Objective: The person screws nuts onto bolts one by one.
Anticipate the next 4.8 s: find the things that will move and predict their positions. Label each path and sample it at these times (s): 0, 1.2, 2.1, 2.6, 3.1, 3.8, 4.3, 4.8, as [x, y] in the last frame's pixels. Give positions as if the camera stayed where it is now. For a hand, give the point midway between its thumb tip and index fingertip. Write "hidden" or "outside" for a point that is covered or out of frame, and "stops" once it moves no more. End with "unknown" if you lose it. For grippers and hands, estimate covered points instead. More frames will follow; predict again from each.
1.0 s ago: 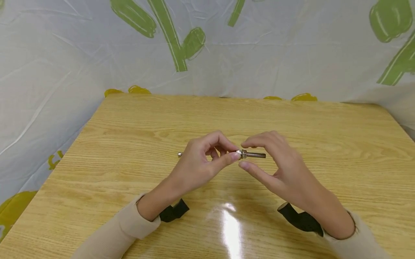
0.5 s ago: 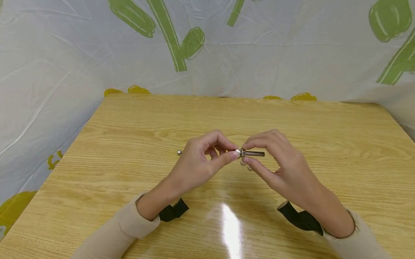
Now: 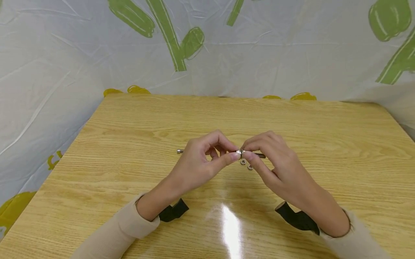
steel hex nut: [243, 153] [243, 153] [242, 152] [243, 153] [243, 154] [244, 155] [244, 155] [234, 145]

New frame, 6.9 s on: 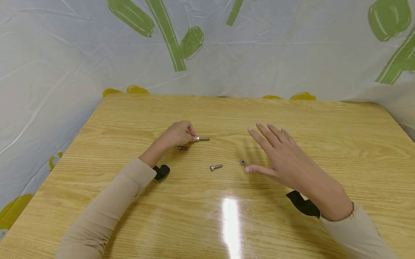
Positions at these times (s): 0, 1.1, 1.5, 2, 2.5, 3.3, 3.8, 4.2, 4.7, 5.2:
medium steel bolt: [183, 147] [183, 149] [182, 147] [192, 143] [220, 157] [233, 155] [234, 156] [232, 152] [231, 148] [234, 149]
steel hex nut: hidden hidden hidden hidden hidden [250, 165] [251, 167] [253, 160] [256, 147] [253, 152]
left hand: [202, 138] [187, 149] [186, 150] [196, 149] [223, 157] [237, 159] [239, 159] [239, 155] [240, 151] [243, 154]

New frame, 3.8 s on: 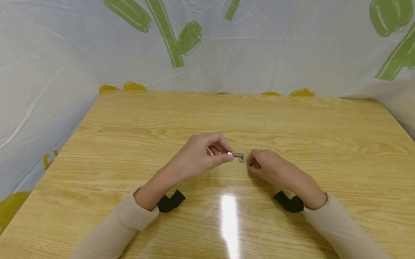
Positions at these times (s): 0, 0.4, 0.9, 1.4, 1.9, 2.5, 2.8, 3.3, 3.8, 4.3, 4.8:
medium steel bolt: [236, 155] [236, 151] [239, 147] [243, 148] [242, 148] [242, 148] [242, 147] [242, 147] [241, 146] [244, 150] [241, 144]
steel hex nut: [251, 165] [253, 158] [257, 145] [254, 150] [253, 150] [251, 150] [251, 149] [251, 148] [250, 146] [254, 151] [250, 145]
left hand: [239, 157] [238, 153] [240, 149] [243, 152] [244, 151] [242, 151] [242, 149] [241, 150] [240, 150] [243, 152] [240, 147]
right hand: [256, 166] [258, 159] [264, 146] [262, 152] [261, 155] [261, 158] [261, 157] [259, 151] [257, 147] [260, 153] [258, 138]

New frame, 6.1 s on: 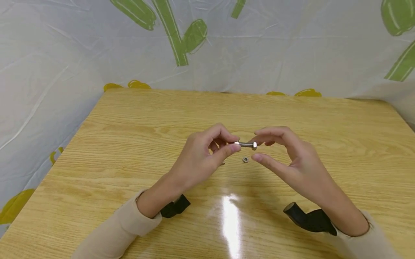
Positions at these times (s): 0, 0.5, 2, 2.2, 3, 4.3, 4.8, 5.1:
medium steel bolt: [244, 145] [247, 145] [249, 149] [250, 151] [247, 148] [247, 149] [248, 151] [249, 152]
steel hex nut: [254, 145] [257, 146] [258, 149] [259, 151] [257, 149] [256, 150] [257, 152] [259, 152]

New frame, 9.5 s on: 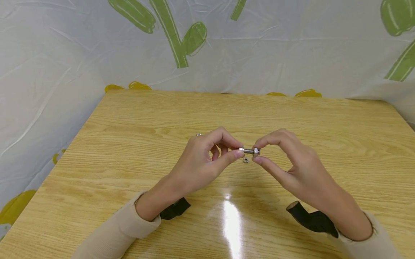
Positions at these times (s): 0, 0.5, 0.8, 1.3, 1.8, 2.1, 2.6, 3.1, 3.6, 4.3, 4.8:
medium steel bolt: [249, 151] [250, 154] [250, 157] [248, 154] [246, 155] [246, 157] [245, 159] stops
steel hex nut: [255, 152] [256, 153] [257, 158] [254, 155] [252, 155] [251, 158] [249, 160] [248, 160] [247, 159] [247, 157] [249, 161]
left hand: [249, 152] [250, 156] [251, 158] [248, 156] [247, 157] [247, 158] [245, 160] [243, 161] [243, 160] [242, 158] [245, 161]
right hand: [261, 154] [260, 158] [263, 159] [260, 158] [257, 159] [258, 161] [253, 162] [251, 166] [255, 159] stops

